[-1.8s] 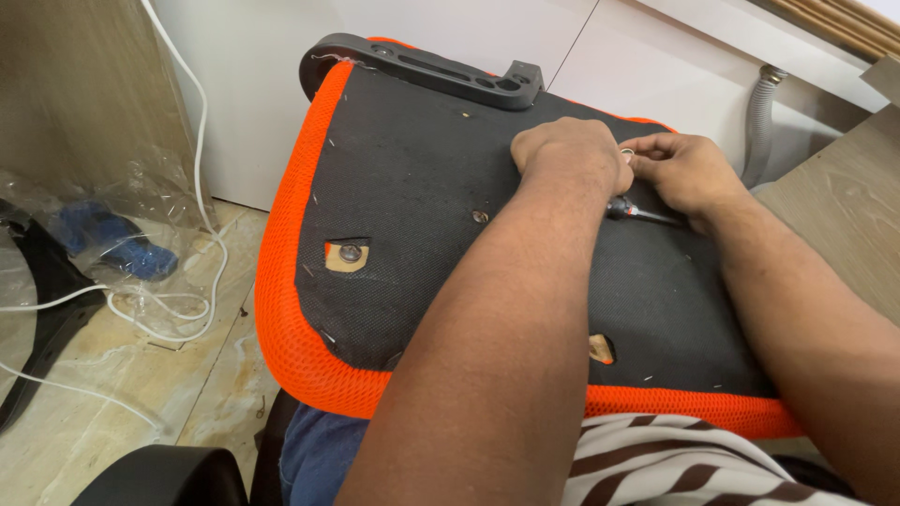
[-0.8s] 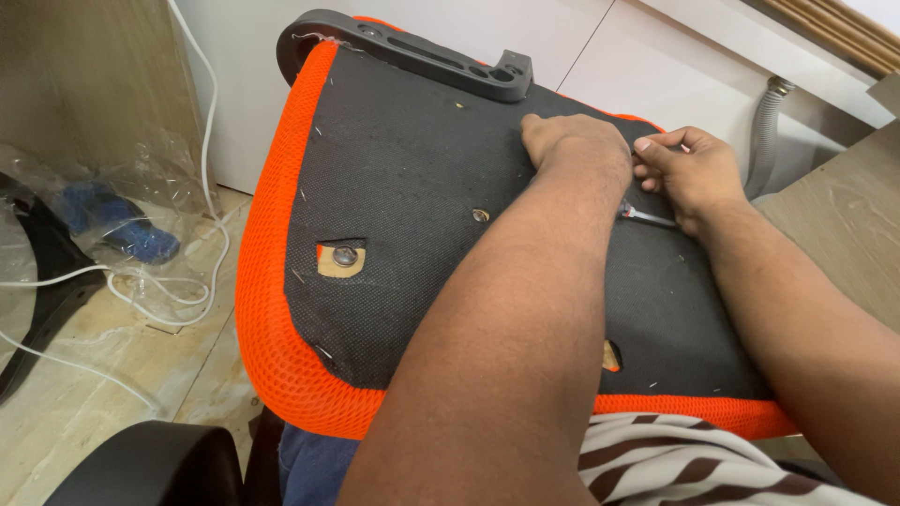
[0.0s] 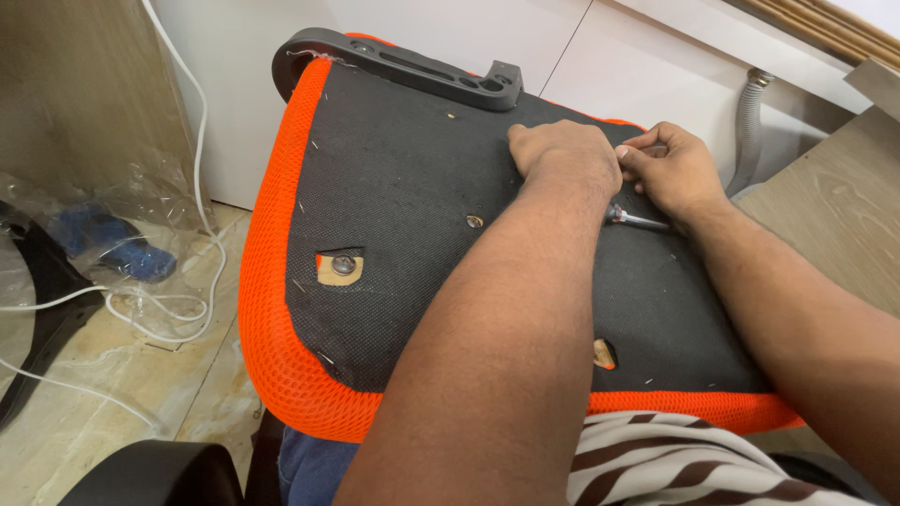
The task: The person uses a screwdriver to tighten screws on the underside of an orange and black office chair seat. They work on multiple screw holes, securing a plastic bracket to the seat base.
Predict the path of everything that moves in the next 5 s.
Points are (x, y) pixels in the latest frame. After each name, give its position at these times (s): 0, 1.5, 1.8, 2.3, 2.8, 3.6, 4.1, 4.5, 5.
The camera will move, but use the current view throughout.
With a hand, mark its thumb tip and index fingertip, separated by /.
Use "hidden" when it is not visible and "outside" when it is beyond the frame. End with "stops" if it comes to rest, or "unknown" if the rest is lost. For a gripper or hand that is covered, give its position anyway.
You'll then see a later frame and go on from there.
small metal screw: (619, 156) (614, 156) (609, 156) (611, 160) (604, 158) (604, 166) stops
left hand: (600, 181)/(583, 182) (598, 177)/(579, 183) (594, 176)/(577, 183) (605, 171)/(574, 179) (595, 171)/(569, 181) (580, 173)/(565, 176) stops
right hand: (622, 152)/(628, 153) (617, 152)/(617, 153) (616, 152)/(613, 151) (614, 167)/(621, 154) (607, 160)/(616, 152) (612, 158)/(607, 144) (611, 159)/(609, 152) stops

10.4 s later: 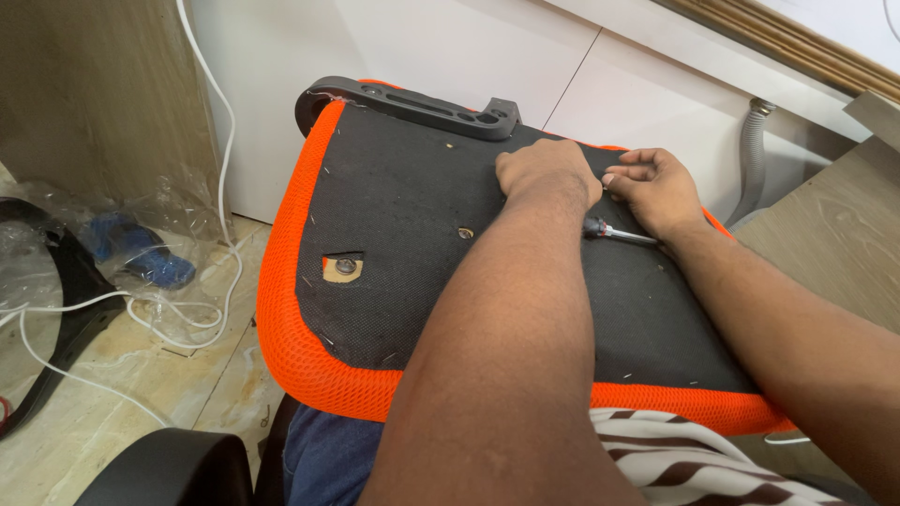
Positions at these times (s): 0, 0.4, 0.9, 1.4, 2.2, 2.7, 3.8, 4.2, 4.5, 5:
small metal screw: (605, 186) (609, 186) hidden hidden hidden (641, 210) (623, 200) (625, 199) stops
orange and black chair seat: (487, 256) (490, 254) (507, 260) (517, 267) (513, 263) (510, 265) (499, 259) stops
left hand: (582, 188)/(564, 195) (588, 190)/(569, 192) (613, 202)/(590, 203) (625, 214)/(604, 211) (632, 212)/(599, 211) (613, 210)/(595, 208) (612, 203)/(581, 202) (601, 202)/(580, 208) stops
right hand: (611, 181)/(625, 164) (613, 179)/(627, 162) (641, 197)/(656, 182) (658, 213)/(666, 198) (649, 215)/(655, 204) (645, 213)/(649, 193) (630, 205)/(635, 193) (632, 204)/(638, 191) (632, 206)/(634, 192) (640, 200)/(647, 192)

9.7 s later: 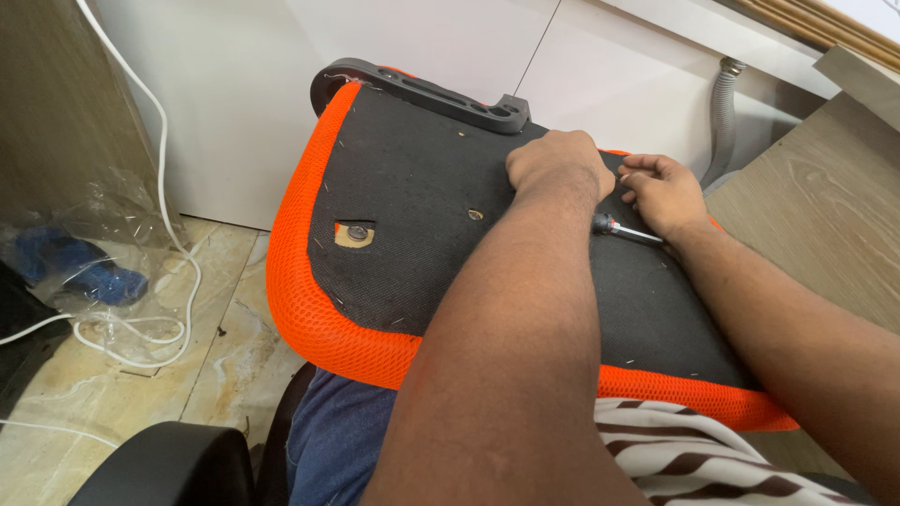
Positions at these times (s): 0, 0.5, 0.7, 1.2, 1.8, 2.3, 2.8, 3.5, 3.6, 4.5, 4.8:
small metal screw: (620, 177) (620, 178) hidden hidden hidden hidden hidden (604, 184) (602, 186) (600, 194) (601, 194)
left hand: (588, 181)/(574, 185) (590, 182)/(574, 186) (593, 181)/(574, 186) (591, 181)/(574, 185) (594, 180)/(573, 185) (591, 184)/(574, 187) (591, 185)/(573, 186) (586, 194)/(570, 195) (589, 196)/(571, 195) (580, 206)/(570, 209) (582, 208)/(569, 209)
right hand: (628, 177)/(626, 164) (631, 177)/(631, 167) (627, 178)/(626, 167) (625, 177)/(624, 164) (625, 179)/(622, 163) (628, 183)/(625, 167) (632, 188)/(625, 172) (627, 189)/(621, 164) (618, 184)/(615, 174) (621, 194)/(611, 176) (623, 198)/(611, 177)

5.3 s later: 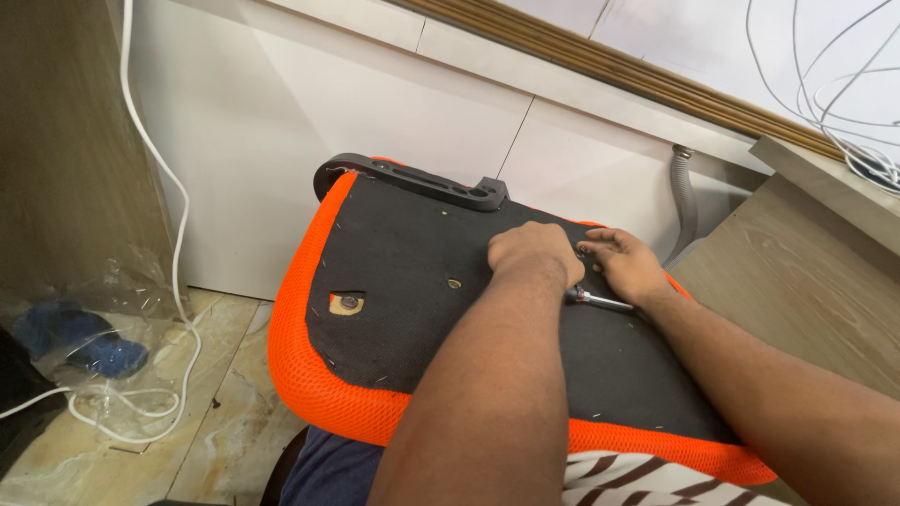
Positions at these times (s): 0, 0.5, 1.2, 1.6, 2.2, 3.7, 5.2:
left hand: (561, 267)/(550, 269) (561, 267)/(550, 268) (569, 265)/(548, 267) (578, 259)/(547, 267) (564, 264)/(547, 268) stops

